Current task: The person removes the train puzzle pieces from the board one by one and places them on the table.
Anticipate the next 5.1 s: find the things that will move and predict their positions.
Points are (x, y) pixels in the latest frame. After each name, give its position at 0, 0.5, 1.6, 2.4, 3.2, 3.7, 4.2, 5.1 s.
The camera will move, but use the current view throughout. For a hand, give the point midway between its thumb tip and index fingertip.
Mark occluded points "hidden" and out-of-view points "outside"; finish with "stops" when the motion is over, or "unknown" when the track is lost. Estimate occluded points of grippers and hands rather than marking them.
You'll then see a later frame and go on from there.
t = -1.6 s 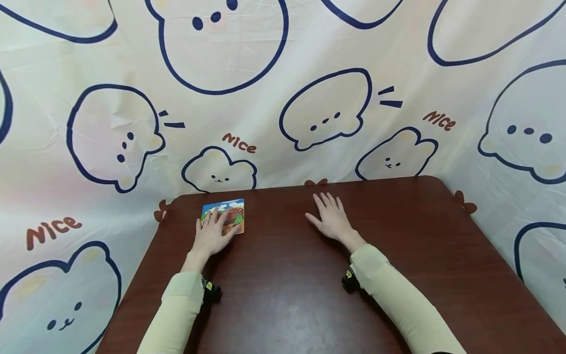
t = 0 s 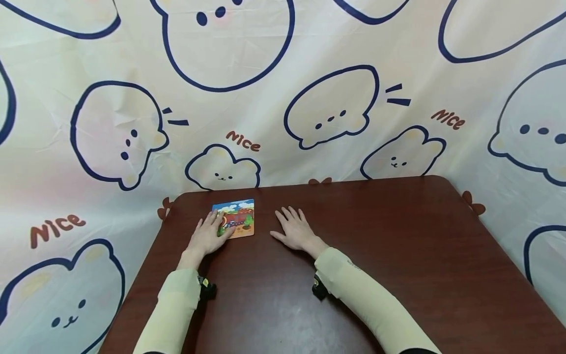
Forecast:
train puzzle board: (233, 219) (239, 222) (258, 228) (264, 230) stops
white and red-brown corner puzzle piece: (246, 208) (252, 211) (270, 216) (278, 217) stops
blue sky edge puzzle piece: (233, 207) (239, 210) (257, 215) (265, 216) stops
blue and yellow-green corner puzzle piece: (220, 208) (226, 211) (244, 216) (251, 217) stops
red and green puzzle piece: (246, 220) (253, 223) (271, 229) (279, 231) stops
left hand: (223, 220) (229, 222) (247, 229) unknown
right hand: (268, 221) (261, 224) (266, 231) (273, 233) (279, 229) (275, 226) (271, 224) (271, 220)

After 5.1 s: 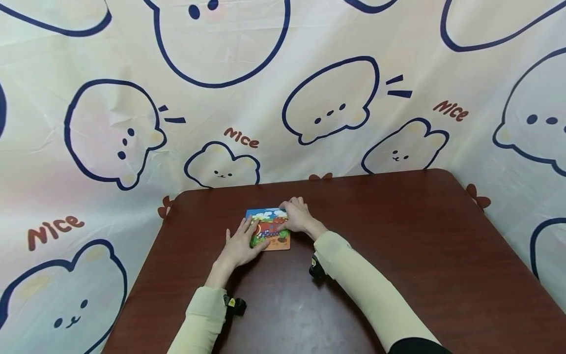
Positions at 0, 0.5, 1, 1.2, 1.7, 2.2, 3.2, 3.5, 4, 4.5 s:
white and red-brown corner puzzle piece: (281, 217) (281, 217) (281, 217) (281, 217) (281, 217) (282, 216) (281, 215) (281, 215) (284, 215) (303, 212)
right hand: (272, 218) (274, 216) (275, 216) (275, 215) (274, 216) (275, 216) (272, 215) (273, 215) (278, 213) (298, 213)

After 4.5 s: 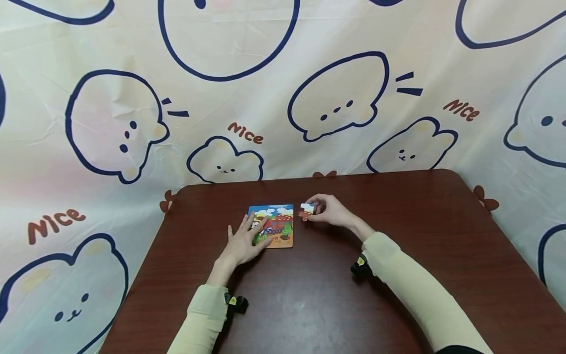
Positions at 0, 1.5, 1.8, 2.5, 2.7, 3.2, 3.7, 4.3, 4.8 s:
white and red-brown corner puzzle piece: (307, 210) (349, 212) stops
right hand: (301, 211) (344, 212) (343, 212) (335, 196) (317, 198) (283, 203) (271, 207) (270, 209) (266, 212)

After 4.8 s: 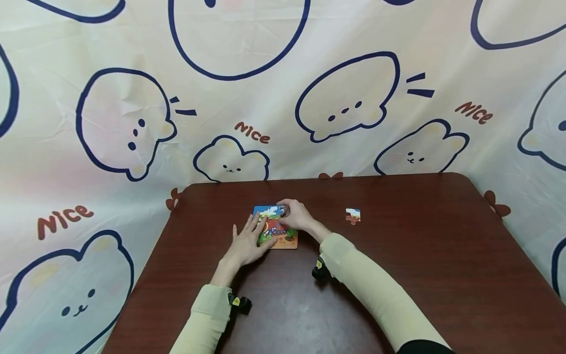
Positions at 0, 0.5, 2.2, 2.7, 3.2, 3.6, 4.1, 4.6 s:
blue sky edge puzzle piece: (275, 211) (276, 211) (318, 207) (330, 209) stops
right hand: (271, 212) (271, 212) (315, 206) (327, 209) (331, 212) (332, 212) (327, 201) (294, 201)

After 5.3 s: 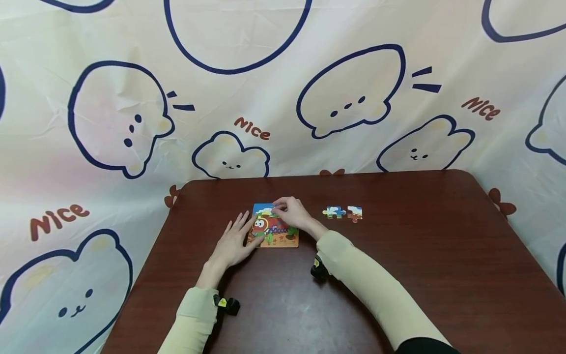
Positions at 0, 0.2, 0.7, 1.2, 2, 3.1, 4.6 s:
blue and yellow-green corner puzzle piece: (263, 211) (263, 211) (263, 211) (264, 211) (265, 210) (299, 206) (316, 213)
right hand: (266, 208) (265, 209) (264, 211) (260, 212) (262, 209) (296, 206) (309, 208)

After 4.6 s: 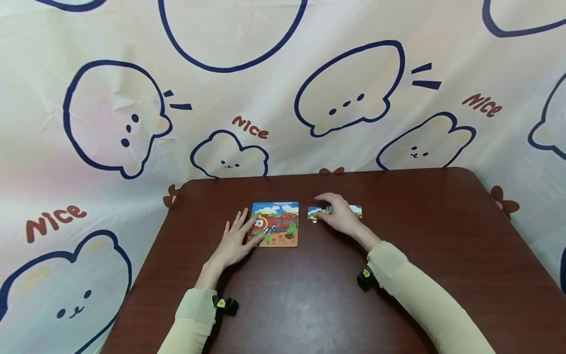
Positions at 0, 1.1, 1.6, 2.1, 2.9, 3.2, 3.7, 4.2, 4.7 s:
red and green puzzle piece: (290, 225) (290, 225) (289, 224) (289, 223) (287, 223) (287, 223) (287, 221) (312, 214) (339, 221)
right hand: (308, 207) (281, 223) (278, 224) (278, 224) (280, 222) (281, 221) (284, 220) (308, 214) (336, 219)

